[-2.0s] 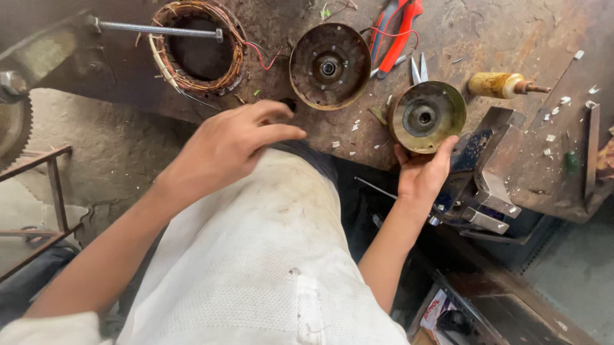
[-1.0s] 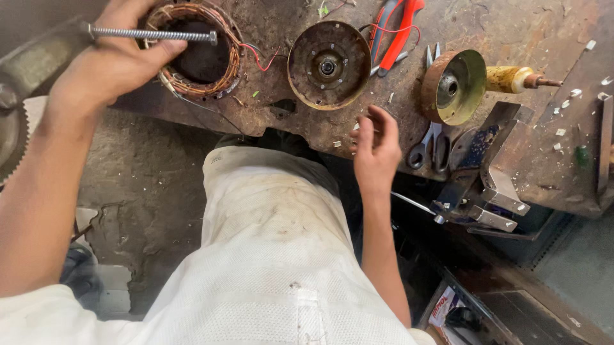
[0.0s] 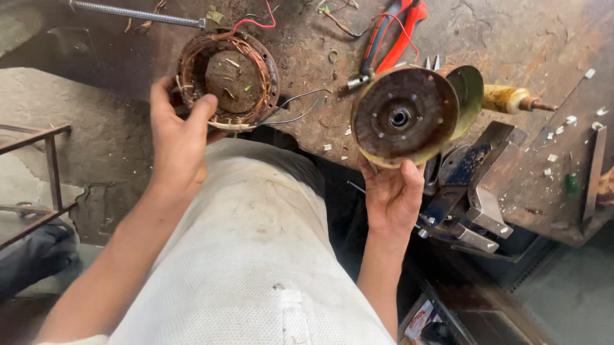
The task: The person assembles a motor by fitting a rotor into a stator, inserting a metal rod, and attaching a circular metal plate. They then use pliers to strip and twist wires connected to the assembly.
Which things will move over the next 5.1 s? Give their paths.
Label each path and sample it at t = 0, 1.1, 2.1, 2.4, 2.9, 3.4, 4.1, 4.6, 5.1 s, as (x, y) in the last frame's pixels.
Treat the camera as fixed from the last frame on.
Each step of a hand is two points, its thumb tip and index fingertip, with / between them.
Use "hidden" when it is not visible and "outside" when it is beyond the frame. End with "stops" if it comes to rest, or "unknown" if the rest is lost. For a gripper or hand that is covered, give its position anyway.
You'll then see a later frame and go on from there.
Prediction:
rusty brown motor end cover: (404, 117) (378, 131) (412, 152) (425, 151) (382, 109) (418, 127) (376, 91) outside outside
copper-wound stator with lead wires: (228, 80) (254, 84) (295, 84) (288, 99) stops
left hand: (211, 99)/(185, 77) (243, 106)/(205, 82) (285, 97)/(261, 66) (285, 103)/(273, 66) (350, 79)/(357, 70) (287, 54)/(277, 35) outside/(302, 1) outside outside
right hand: (407, 165)/(413, 135) (395, 175)/(386, 144) (415, 209)/(402, 161) (440, 203)/(419, 155) (432, 160)/(381, 122) (473, 174)/(431, 118) (424, 142)/(416, 97) (277, 44)/outside (255, 76)/outside

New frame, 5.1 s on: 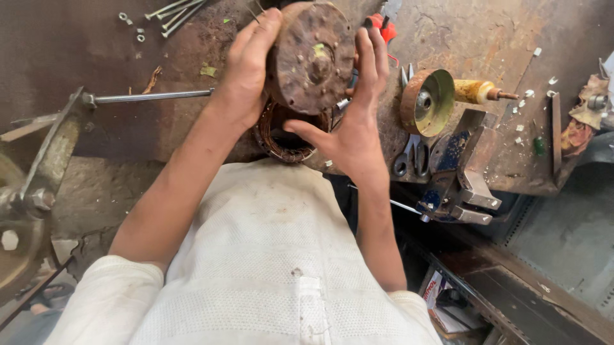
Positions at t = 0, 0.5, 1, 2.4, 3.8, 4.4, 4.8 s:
rusty brown motor end cover: (313, 58) (306, 92) (389, 112) (374, 138) (429, 192) (386, 150) (339, 96)
left hand: (276, 17)/(306, 20) (293, 26)/(315, 39) (292, 52)/(308, 28) (354, 133)/(361, 116) (463, 74)/(462, 64) (272, 55)/(263, 35) (272, 39)/(280, 23)
right hand: (282, 127)/(369, 47) (330, 144)/(296, 63) (465, 124)/(417, 88) (327, 168)/(418, 94) (395, 208)/(471, 176) (361, 183)/(425, 115) (304, 134)/(382, 63)

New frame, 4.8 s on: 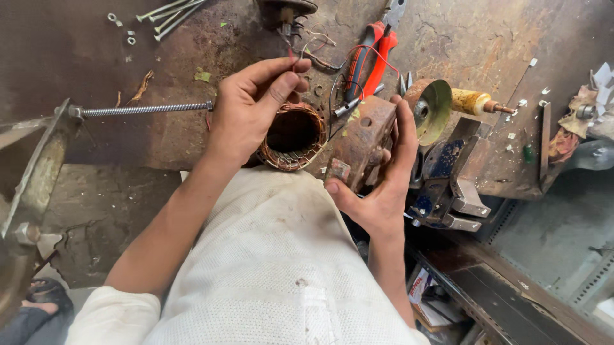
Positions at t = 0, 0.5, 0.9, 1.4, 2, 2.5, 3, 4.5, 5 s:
rusty brown motor end cover: (363, 144) (336, 86) (314, 88) (288, 86) (285, 87) (287, 91) (288, 92) (279, 106) (338, 112)
left hand: (293, 76)/(300, 57) (306, 68)/(312, 57) (298, 79)/(310, 67) (280, 81)/(289, 60) (253, 61)/(257, 53) (257, 70)/(264, 50) (260, 70)/(259, 57) (246, 84)/(223, 17) (278, 147)/(281, 110)
right hand: (326, 183)/(406, 110) (304, 134)/(382, 52) (283, 139)/(356, 53) (258, 129)/(322, 35) (253, 125)/(319, 35) (256, 126)/(318, 41) (259, 125)/(313, 44) (243, 135)/(309, 73) (294, 146)/(363, 113)

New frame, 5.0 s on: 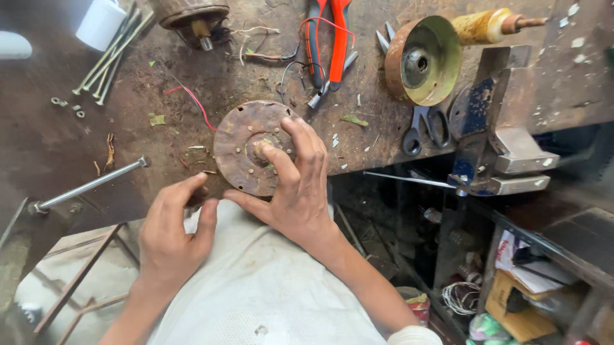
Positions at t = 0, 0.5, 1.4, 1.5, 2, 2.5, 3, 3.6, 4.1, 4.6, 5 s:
rusty brown motor end cover: (257, 148) (278, 143) (286, 150) (286, 151) (298, 147) (294, 152) (299, 154) (294, 153) (298, 151) stops
left hand: (219, 196)/(200, 165) (292, 197)/(302, 109) (288, 192)/(304, 120) (288, 193)/(304, 121) (297, 190)/(317, 123) (296, 193)/(310, 127) (305, 200)/(313, 124) (304, 213)/(302, 123) (299, 187)/(303, 127) (301, 173)/(306, 131) (302, 179)/(306, 137)
right hand: (230, 193)/(273, 148) (334, 112)/(322, 100) (364, 105)/(344, 90) (384, 114)/(365, 97) (323, 153)/(321, 137) (318, 156)/(316, 143) (304, 160)/(290, 146) (334, 151)/(310, 119) (319, 150)/(300, 128) (314, 155)/(289, 144) (322, 157)/(295, 131)

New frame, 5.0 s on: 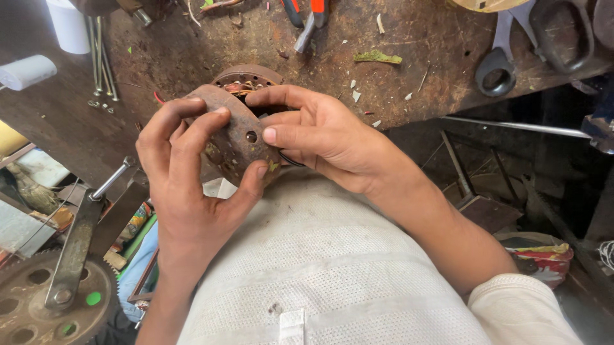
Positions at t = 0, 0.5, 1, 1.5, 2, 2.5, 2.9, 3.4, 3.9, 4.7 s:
rusty brown motor end cover: (230, 134) (232, 135) (230, 129) (220, 133) (219, 153) (224, 155) (229, 151) (252, 143) (247, 124) (190, 131)
left hand: (259, 164)/(221, 116) (259, 160)/(224, 113) (258, 157)/(225, 113) (249, 158)/(217, 113) (231, 180)/(231, 153) (211, 197)/(218, 166) (230, 171)/(206, 176) (237, 156)/(219, 138) (229, 114)/(217, 60) (249, 182)/(99, 58)
right hand: (269, 133)/(249, 99) (273, 137)/(253, 125) (271, 134)/(251, 101) (279, 122)/(257, 76) (268, 112)/(249, 61) (262, 118)/(241, 61) (256, 114)/(234, 71) (301, 169)/(294, 146) (294, 142)/(285, 123) (229, 131)/(214, 112)

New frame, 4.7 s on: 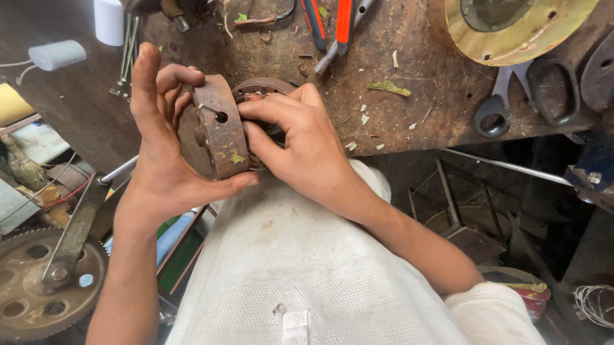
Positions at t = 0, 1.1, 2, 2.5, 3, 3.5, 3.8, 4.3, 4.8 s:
rusty brown motor end cover: (215, 127) (212, 127) (195, 135) (200, 136) (234, 136) (240, 143) (249, 140) (247, 105) (270, 132)
left hand: (259, 183)/(150, 49) (180, 92)/(173, 90) (148, 71)/(152, 71) (206, 130)/(205, 93) (231, 132)/(230, 112) (232, 94)/(221, 88) (236, 74)/(224, 65) (229, 70)/(226, 49) (220, 167)/(220, 150)
right hand: (248, 131)/(238, 112) (251, 157)/(236, 119) (270, 135)/(266, 99) (278, 139)/(281, 123) (234, 153)/(257, 125) (267, 151)/(288, 110) (276, 144)/(297, 105) (280, 136)/(293, 95) (303, 144)/(310, 110)

